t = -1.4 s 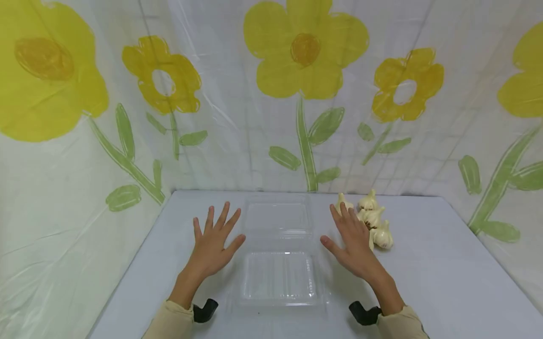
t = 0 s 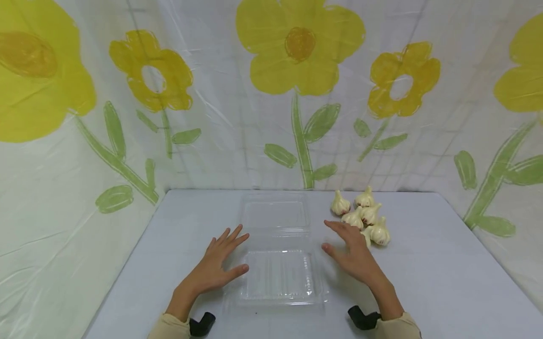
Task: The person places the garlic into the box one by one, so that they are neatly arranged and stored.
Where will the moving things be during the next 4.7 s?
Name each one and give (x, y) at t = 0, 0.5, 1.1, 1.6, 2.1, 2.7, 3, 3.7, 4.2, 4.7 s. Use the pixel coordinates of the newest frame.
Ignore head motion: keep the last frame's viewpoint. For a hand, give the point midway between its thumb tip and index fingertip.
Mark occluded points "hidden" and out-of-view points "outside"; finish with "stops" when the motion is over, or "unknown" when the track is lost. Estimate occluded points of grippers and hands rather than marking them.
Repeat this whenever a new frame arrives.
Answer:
white garlic bulb: (364, 239) (364, 239) (356, 239) (349, 239) (349, 235) (342, 228) (336, 228) (315, 235) (295, 238) (276, 242)
right hand: (320, 234) (360, 224) (354, 241) (350, 238) (349, 233) (343, 230) (337, 231) (316, 236) (295, 238) (274, 242)

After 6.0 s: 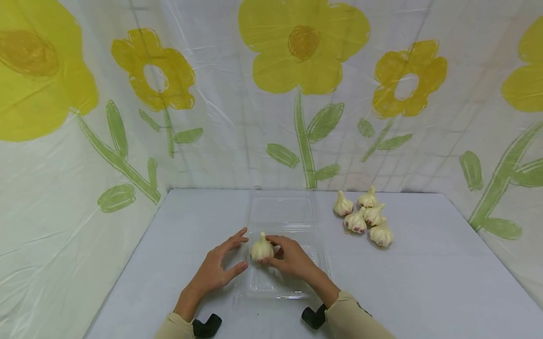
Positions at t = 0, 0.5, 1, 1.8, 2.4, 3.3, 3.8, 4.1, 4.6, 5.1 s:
white garlic bulb: (381, 235) (381, 235) (381, 235) (381, 235) (381, 235) (381, 233) (381, 233) (382, 229) (371, 222) (349, 225)
right hand: (259, 250) (267, 247) (290, 244) (324, 231) (369, 221) (380, 231) (380, 232) (380, 229) (370, 221) (348, 223)

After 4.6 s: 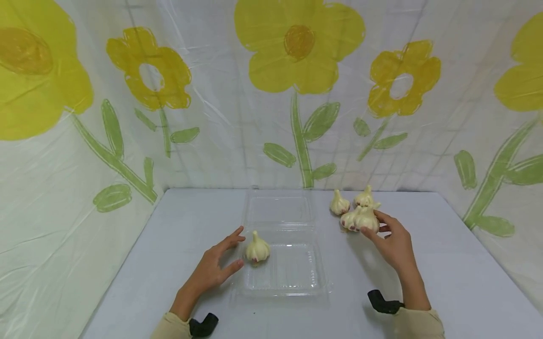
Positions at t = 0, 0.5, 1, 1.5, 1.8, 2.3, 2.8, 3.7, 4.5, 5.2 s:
white garlic bulb: (367, 220) (344, 223) (331, 226) (314, 231) (306, 235) (285, 251) (270, 267) (256, 275) stops
right hand: (365, 219) (344, 222) (329, 226) (313, 232) (304, 237) (282, 252) (266, 267) (251, 274) (268, 259) (297, 234)

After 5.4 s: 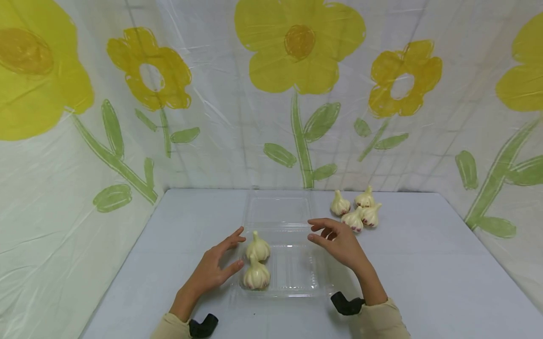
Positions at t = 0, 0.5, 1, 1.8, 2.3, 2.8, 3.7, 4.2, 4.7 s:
white garlic bulb: (352, 220) (352, 220) (352, 220) (352, 221) (352, 221) (352, 220) (353, 218) (348, 213) (336, 213)
right hand: (305, 230) (323, 223) (343, 218) (355, 219) (353, 222) (353, 220) (352, 218) (347, 213) (338, 213)

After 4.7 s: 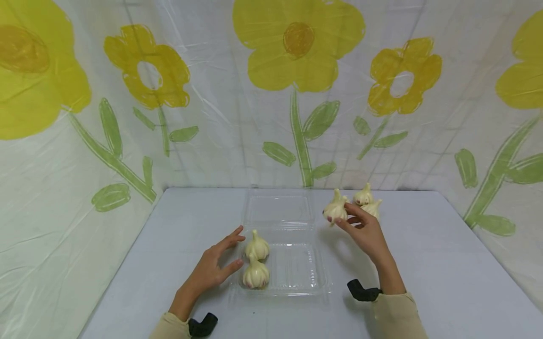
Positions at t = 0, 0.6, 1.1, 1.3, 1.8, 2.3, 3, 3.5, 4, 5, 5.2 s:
white garlic bulb: (335, 212) (321, 217) (310, 223) (305, 228) (301, 237) (284, 248) stops
right hand: (337, 212) (322, 218) (311, 224) (307, 228) (301, 238) (284, 248) (278, 252) (278, 252) (281, 250) (293, 240) (299, 237)

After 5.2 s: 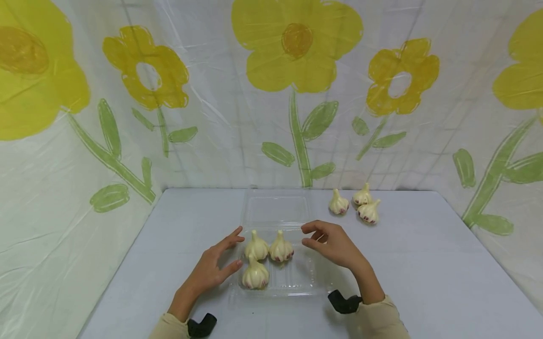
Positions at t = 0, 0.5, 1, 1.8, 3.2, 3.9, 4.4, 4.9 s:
right hand: (298, 237) (322, 222) (341, 217) (360, 215) (371, 215) (367, 211) (366, 214) (364, 217)

